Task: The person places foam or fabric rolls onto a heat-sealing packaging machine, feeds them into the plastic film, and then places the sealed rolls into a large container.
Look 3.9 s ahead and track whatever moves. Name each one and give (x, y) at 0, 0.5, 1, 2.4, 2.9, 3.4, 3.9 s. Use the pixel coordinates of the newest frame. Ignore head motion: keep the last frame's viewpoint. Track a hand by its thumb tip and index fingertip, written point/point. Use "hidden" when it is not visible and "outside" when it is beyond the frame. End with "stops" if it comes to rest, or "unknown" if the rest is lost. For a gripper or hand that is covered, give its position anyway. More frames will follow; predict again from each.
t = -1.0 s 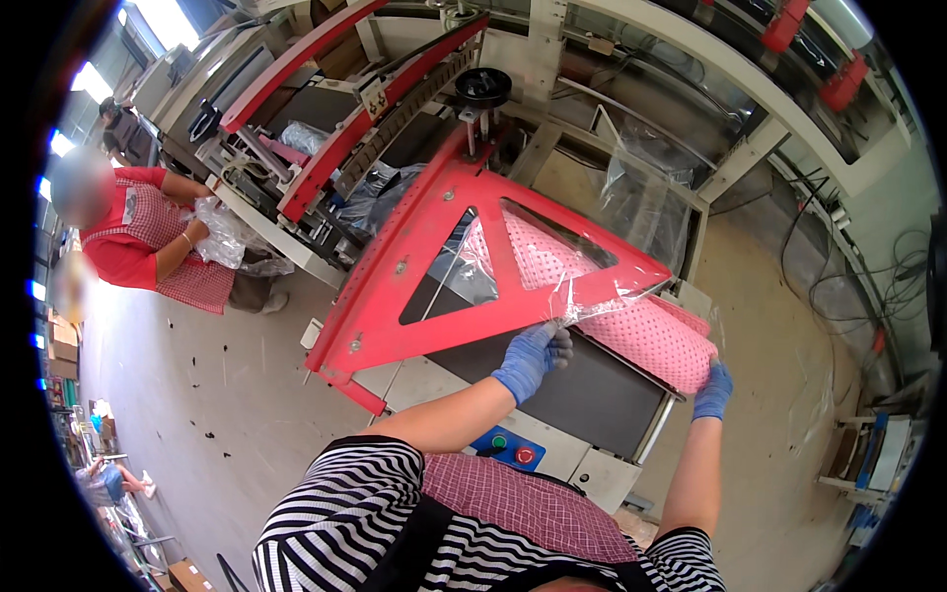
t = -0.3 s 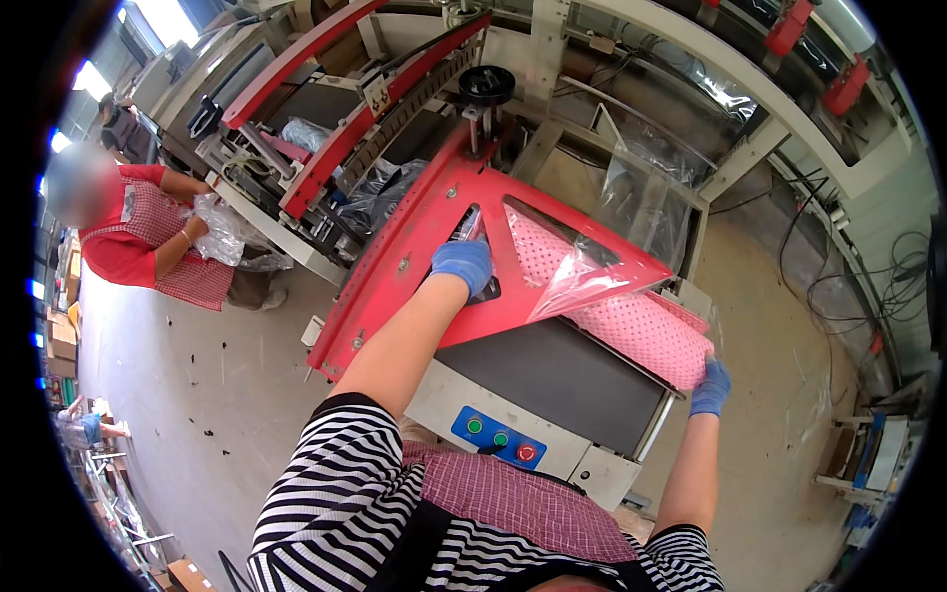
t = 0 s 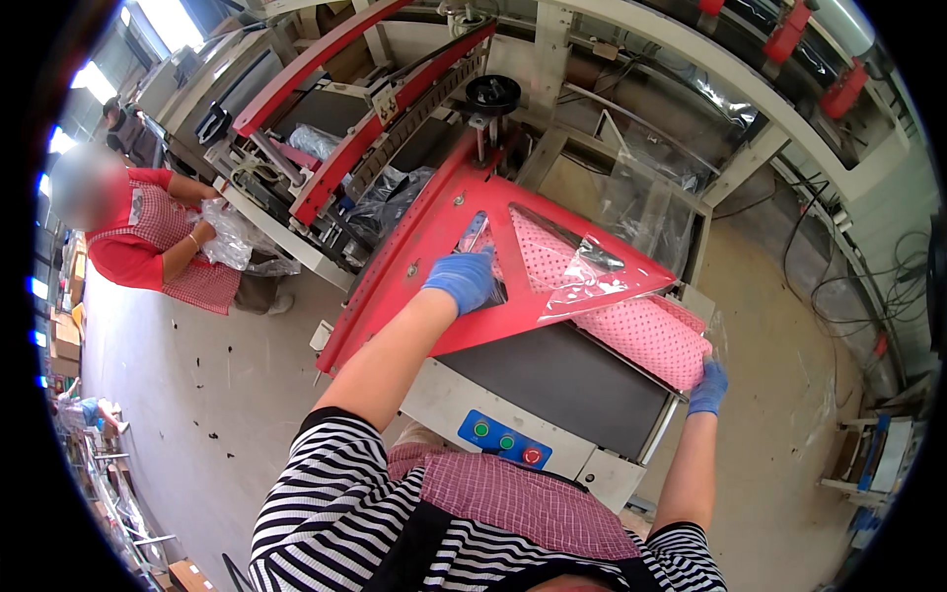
pink dotted foam roll: (595, 297) (573, 282) (522, 249) (429, 186) (391, 166) stops
clear plastic film: (574, 275) (571, 267) (553, 262) (526, 269) (546, 272) (552, 268) (526, 260)
left hand: (483, 272)/(484, 264) (496, 294)/(495, 279) (408, 216)/(407, 224) (389, 228)/(402, 226) (402, 218)/(403, 223) (399, 230)/(396, 231) (400, 245)/(408, 219)
right hand: (708, 353)/(706, 355) (687, 336)/(690, 332) (647, 304)/(651, 299) (565, 328)/(572, 315) (575, 368)/(579, 353) (568, 379)/(570, 367) (580, 387)/(581, 375)

